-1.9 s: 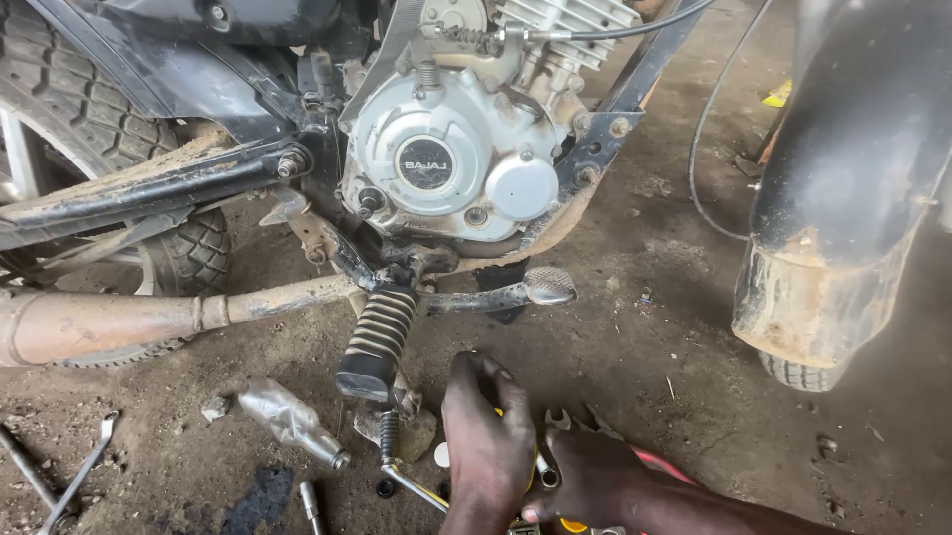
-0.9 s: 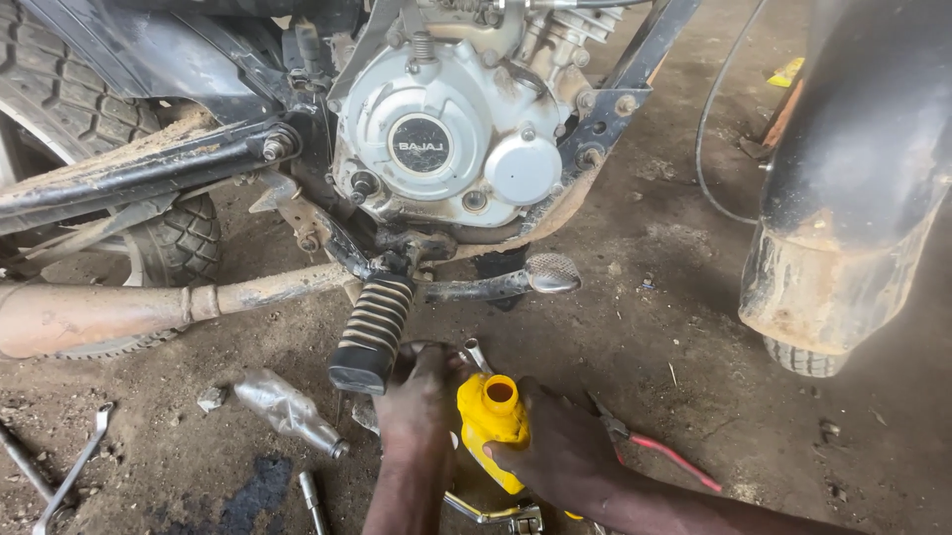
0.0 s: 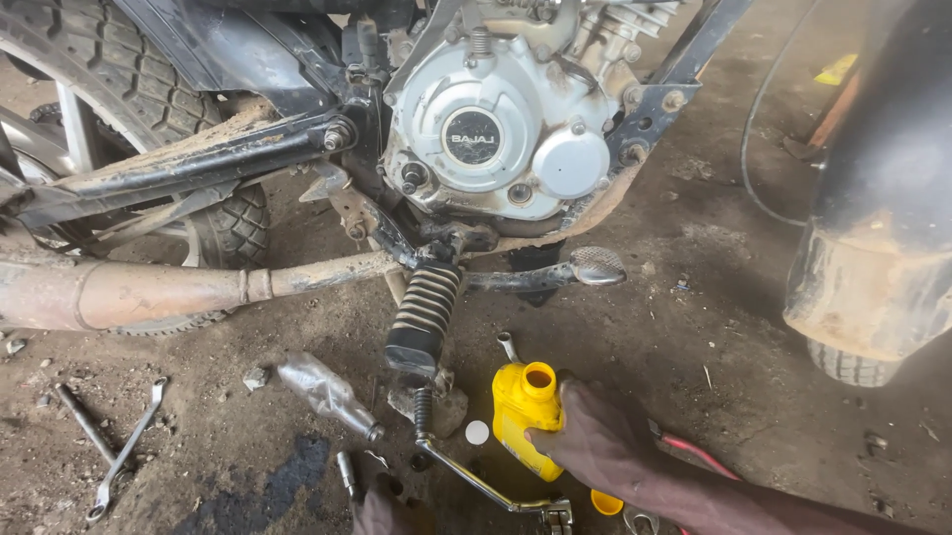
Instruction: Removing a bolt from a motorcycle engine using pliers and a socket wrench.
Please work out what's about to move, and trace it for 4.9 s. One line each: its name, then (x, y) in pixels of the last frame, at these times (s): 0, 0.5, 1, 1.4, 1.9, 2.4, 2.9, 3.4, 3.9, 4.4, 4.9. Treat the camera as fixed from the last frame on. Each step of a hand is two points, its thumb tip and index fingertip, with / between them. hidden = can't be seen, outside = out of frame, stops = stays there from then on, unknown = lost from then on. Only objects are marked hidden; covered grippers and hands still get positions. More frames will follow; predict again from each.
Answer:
metal kick-start lever: (470, 477) (434, 479) (423, 499) (408, 517) stops
black ring oil seal: hidden hidden hidden (526, 434) (541, 363) (556, 312) (548, 299) (544, 296) (534, 296) stops
left hand: (409, 511)/(405, 489) (493, 469)/(472, 440) (483, 468)/(478, 454) (542, 450)/(523, 419) (560, 386)/(487, 331) (569, 336)/(503, 271) (576, 323)/(490, 259) (562, 327)/(481, 258) (556, 322)/(472, 258) (548, 325)/(474, 259) (545, 326)/(473, 265)
right hand: (528, 437)/(554, 409) (565, 497)/(585, 416) (569, 500)/(596, 451) (583, 499)/(581, 450) (604, 335)/(577, 339) (591, 296)/(575, 278) (575, 286)/(573, 272) (571, 284)/(572, 268) (561, 286)/(560, 266) (560, 287)/(559, 273) (560, 290)/(562, 275)

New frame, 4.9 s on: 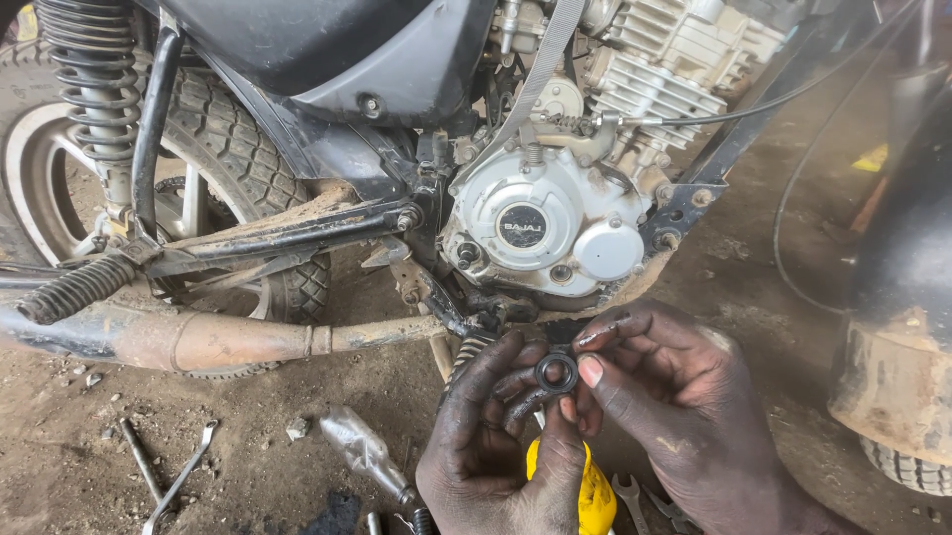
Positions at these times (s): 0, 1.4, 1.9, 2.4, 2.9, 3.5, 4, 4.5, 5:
black ring oil seal: (556, 373) (463, 239) (463, 236) (461, 235) (464, 234) (463, 236) (459, 244) stops
left hand: (569, 396)/(511, 340) (467, 263)/(456, 239) (479, 250)/(455, 246) (476, 247)/(463, 239) (475, 243)/(462, 240) (460, 232)/(463, 254) (457, 239)/(448, 261) (472, 247)/(456, 246) (472, 245)/(458, 260)
right hand: (583, 366)/(586, 353) (553, 374)/(565, 318) (547, 365)/(562, 322) (547, 355)/(568, 338) (546, 356)/(569, 340) (547, 337)/(567, 330) (545, 344)/(568, 338) (555, 355)/(570, 348) (482, 241)/(462, 232)

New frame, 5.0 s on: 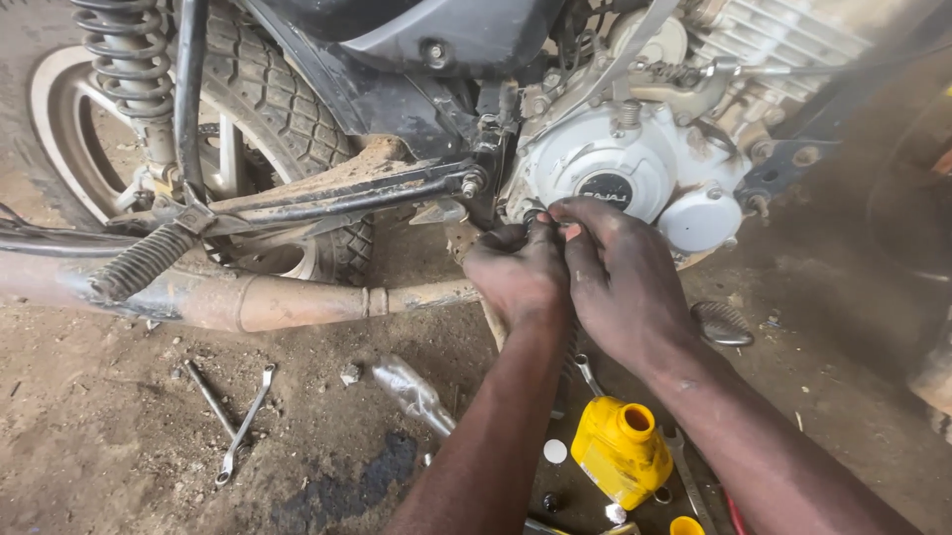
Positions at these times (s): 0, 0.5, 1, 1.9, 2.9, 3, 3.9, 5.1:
left hand: (549, 219)/(531, 233) (533, 218)/(521, 233) (523, 228)/(530, 246) (533, 215)/(529, 240) (551, 213)/(532, 230) (553, 215)/(535, 234) (539, 222)/(532, 226) (537, 208)/(529, 217)
right hand: (580, 230)/(550, 214) (562, 233)/(531, 207) (541, 266)/(538, 214) (543, 269)/(539, 214) (563, 270)/(551, 228) (560, 271)/(551, 227) (535, 294)/(538, 230) (530, 265)/(544, 204)

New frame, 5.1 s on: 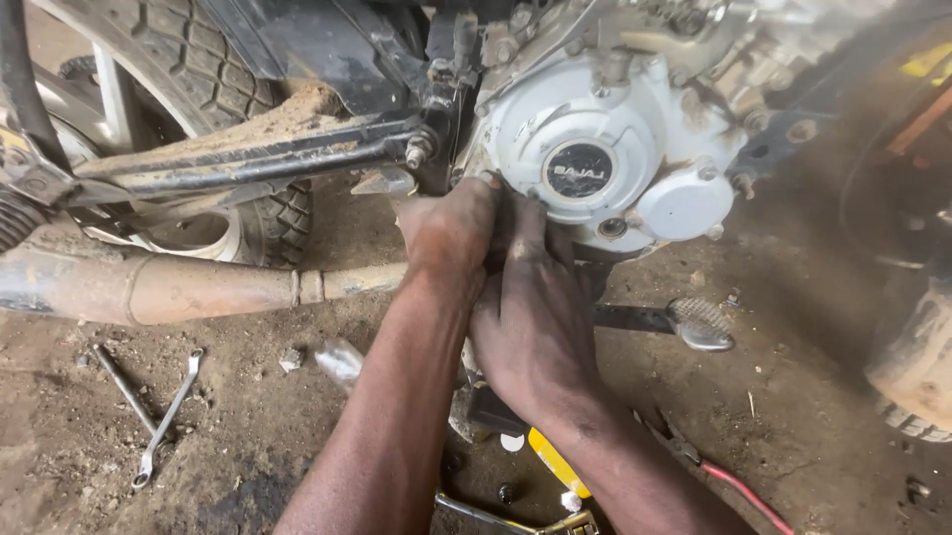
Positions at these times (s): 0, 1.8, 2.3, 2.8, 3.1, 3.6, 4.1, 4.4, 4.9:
black ring oil seal: (489, 181) (500, 196) (491, 204) (496, 202) stops
left hand: (495, 186)/(487, 195) (513, 201)/(514, 225) (497, 205)/(492, 220) (502, 221)/(489, 224) (462, 216)/(477, 228) (479, 219)/(486, 220) (511, 211)/(503, 202) (520, 213)/(511, 202) (532, 222)/(502, 212)
right hand: (483, 262)/(503, 184) (517, 449)/(512, 440) unknown

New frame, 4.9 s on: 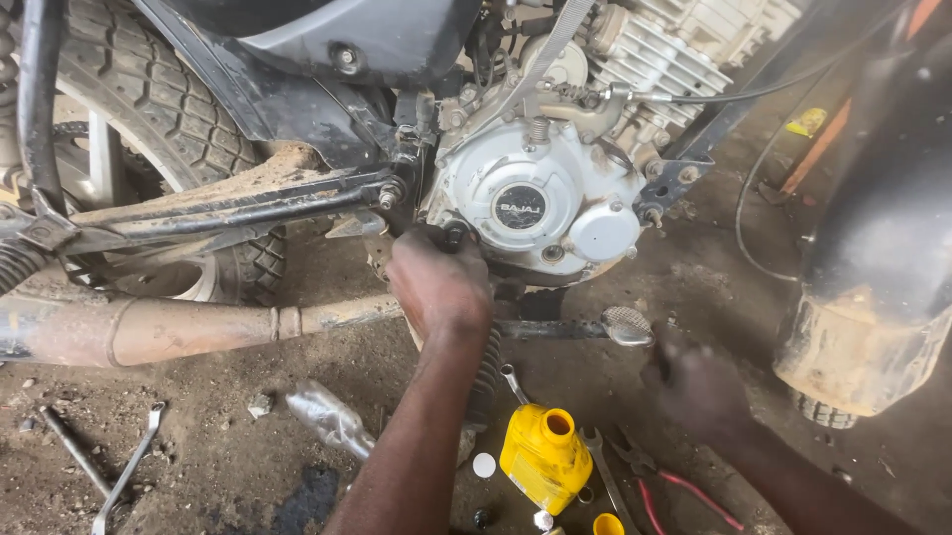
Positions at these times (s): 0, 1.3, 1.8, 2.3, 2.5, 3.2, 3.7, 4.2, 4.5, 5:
red-handled pliers: (649, 473) (646, 304) (515, 281) (492, 288) (485, 299) (492, 291) (479, 250) (483, 254) (472, 254) (480, 284)
left hand: (477, 244)/(454, 239) (476, 244)/(456, 240) (469, 255)/(454, 233) (467, 248)/(457, 239) (463, 240)/(458, 241) (461, 255)/(458, 237) (465, 258)/(452, 245) (454, 257)/(450, 246) stops
right hand: (653, 364)/(654, 356) (672, 343)/(677, 355) (540, 350)/(522, 274) (487, 339)/(482, 287) (479, 335)/(476, 285) (505, 337)/(493, 269) (505, 294)/(488, 250) (520, 311)/(501, 276) (507, 317)/(533, 329) (481, 303)/(495, 316)

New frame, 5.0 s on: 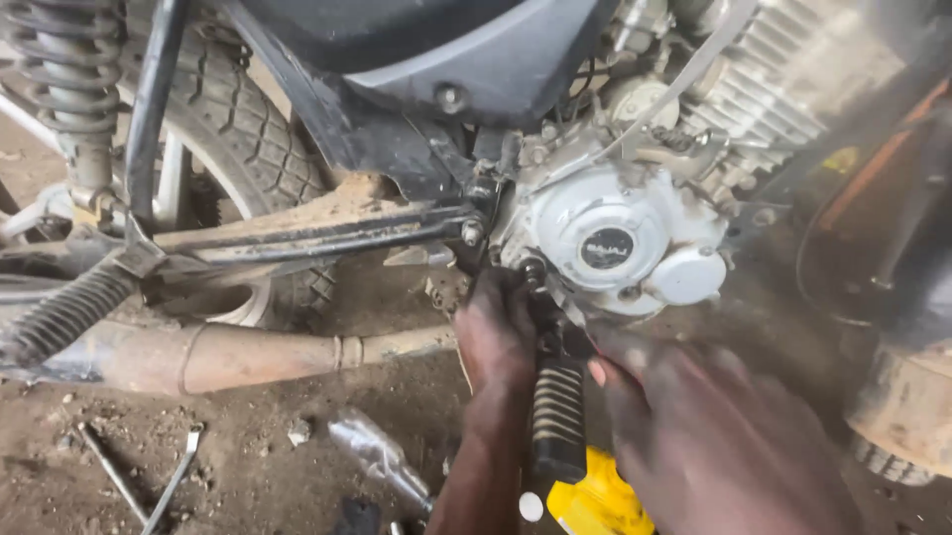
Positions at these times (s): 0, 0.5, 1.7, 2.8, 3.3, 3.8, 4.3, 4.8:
red-handled pliers: (582, 330) (603, 351) (588, 341) (572, 320) (575, 319) (579, 350) (522, 337) (530, 341)
left hand: (526, 286)/(533, 279) (518, 262)/(511, 269) (514, 260)/(515, 272) (502, 264)/(502, 273) (522, 254)/(514, 270) (505, 267)/(501, 265) (484, 283)/(505, 282) (499, 299)/(517, 287)
right hand: (584, 351)/(589, 362) (622, 355)/(596, 320) (602, 357)/(577, 323) (587, 342)/(563, 309) (588, 339)/(559, 321) (594, 383)/(580, 329) (502, 395)/(522, 344) (528, 409)/(504, 382)

